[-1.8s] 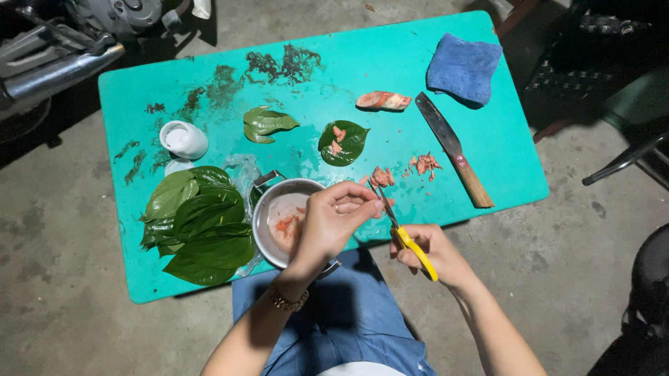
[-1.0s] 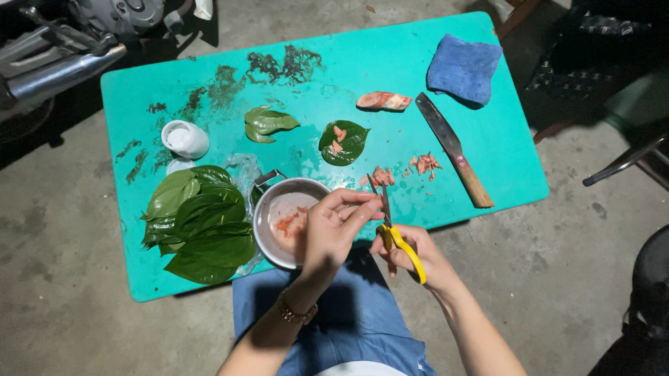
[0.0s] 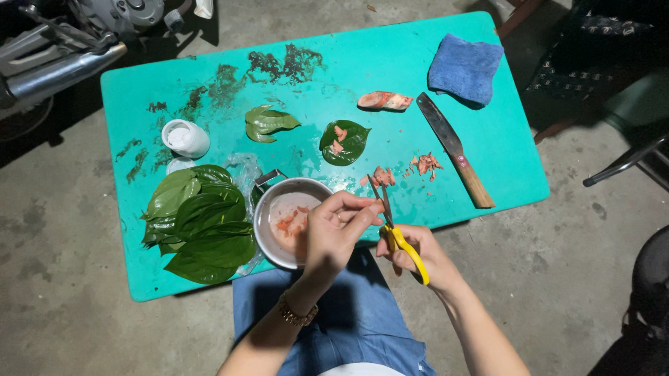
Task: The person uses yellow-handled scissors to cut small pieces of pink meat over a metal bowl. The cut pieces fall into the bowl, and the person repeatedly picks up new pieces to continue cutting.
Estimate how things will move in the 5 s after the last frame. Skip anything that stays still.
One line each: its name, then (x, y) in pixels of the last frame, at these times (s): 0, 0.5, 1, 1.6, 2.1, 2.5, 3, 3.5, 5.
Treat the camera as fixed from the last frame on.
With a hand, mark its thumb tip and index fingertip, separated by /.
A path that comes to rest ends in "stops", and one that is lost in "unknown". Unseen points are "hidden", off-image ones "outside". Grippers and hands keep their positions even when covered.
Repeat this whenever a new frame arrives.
left hand: (370, 212)/(372, 206) (370, 211)/(366, 194) (375, 208)/(374, 191) (375, 209)/(374, 205) (374, 202)/(376, 190) (372, 203)/(371, 192) (367, 205)/(369, 194) (371, 211)/(371, 202) (368, 208)/(368, 206)
right hand: (398, 259)/(381, 252) (394, 255)/(388, 252) (395, 263)/(379, 253) (398, 257)/(391, 251) (402, 256)/(388, 250) (371, 253)/(375, 242) (368, 256)/(372, 248) (370, 258)/(369, 236) (367, 257)/(381, 244)

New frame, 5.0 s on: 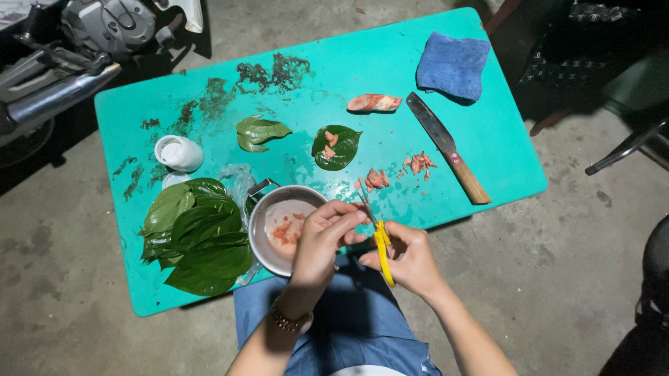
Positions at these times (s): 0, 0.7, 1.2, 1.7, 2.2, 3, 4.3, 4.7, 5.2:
yellow-handled scissors: (379, 232) (375, 229) (423, 227) (425, 241) (414, 242) (408, 246) (403, 249) (403, 247) (364, 261)
small pink meat piece: (363, 210) (365, 207) (376, 188) hidden hidden hidden hidden hidden hidden
left hand: (360, 213)/(360, 211) (359, 213)/(364, 210) (371, 193)/(369, 190) (350, 173)/(354, 162) (309, 223)/(313, 211) (290, 220)/(295, 218) (310, 229)/(316, 219) (307, 222)/(309, 213) (300, 219)/(305, 211)
right hand: (363, 261)/(376, 248) (360, 256)/(364, 242) (420, 235)/(403, 246) (415, 252)/(406, 261) (404, 258)/(399, 263) (398, 263)/(395, 267) (393, 266)/(392, 272) (394, 265)/(390, 269) (359, 288)/(346, 269)

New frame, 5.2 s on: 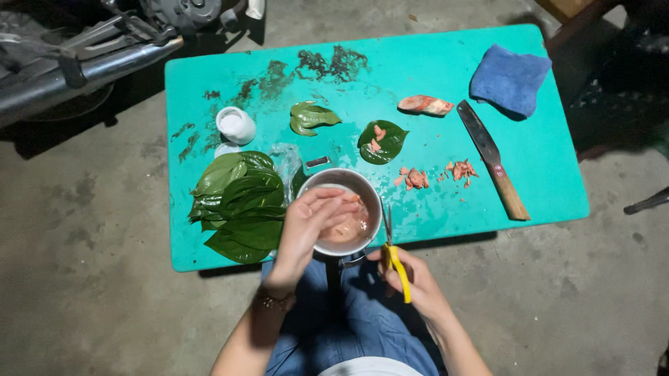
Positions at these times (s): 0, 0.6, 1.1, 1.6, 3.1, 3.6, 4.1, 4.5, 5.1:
yellow-handled scissors: (392, 251) (385, 232) (418, 235) (461, 228) (467, 219) (443, 230) (437, 228) (452, 221) (480, 186)
small pink meat piece: (353, 198) (375, 199) (394, 200) (469, 196) (445, 181) (434, 195) (434, 196) (439, 201) (441, 199)
left hand: (337, 200)/(343, 194) (335, 197)/(337, 193) (384, 199)/(382, 191) (467, 198)/(464, 192) (440, 181)/(443, 177) (426, 195)/(431, 189) (425, 197)/(429, 190) (434, 202)/(435, 196) (431, 202)/(435, 196)
right hand: (385, 276)/(372, 257) (375, 253)/(367, 244) (410, 260)/(398, 245) (443, 250)/(443, 237) (470, 234)/(440, 230) (444, 249)/(422, 250) (436, 245)/(425, 253) (440, 236)/(428, 233) (453, 198)/(446, 190)

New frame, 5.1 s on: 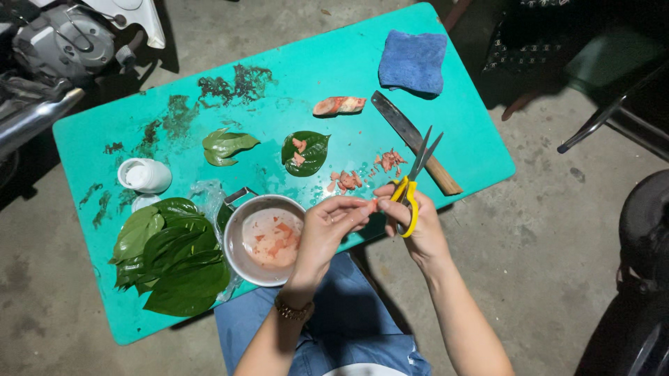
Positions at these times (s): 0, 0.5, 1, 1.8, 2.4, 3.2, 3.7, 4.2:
yellow-handled scissors: (408, 184) (378, 235) (381, 234) (375, 235) (378, 236) (377, 236) (368, 237) (363, 236)
small pink meat piece: (374, 205) (368, 198) (365, 206) (360, 205) (357, 208) (355, 206) (353, 205) (350, 206)
left hand: (364, 211)/(367, 204) (358, 205)/(361, 199) (362, 207)/(347, 199) (360, 207)/(358, 208) (358, 211)/(352, 211) (355, 209)/(352, 211) (348, 209)/(349, 209) (346, 209)/(348, 211)
right hand: (384, 202)/(380, 194) (376, 265)/(368, 254) (382, 259)/(378, 260) (372, 256)/(365, 258) (378, 263)/(372, 259) (373, 263)/(374, 261) (375, 257)/(358, 259) (373, 256)/(358, 260)

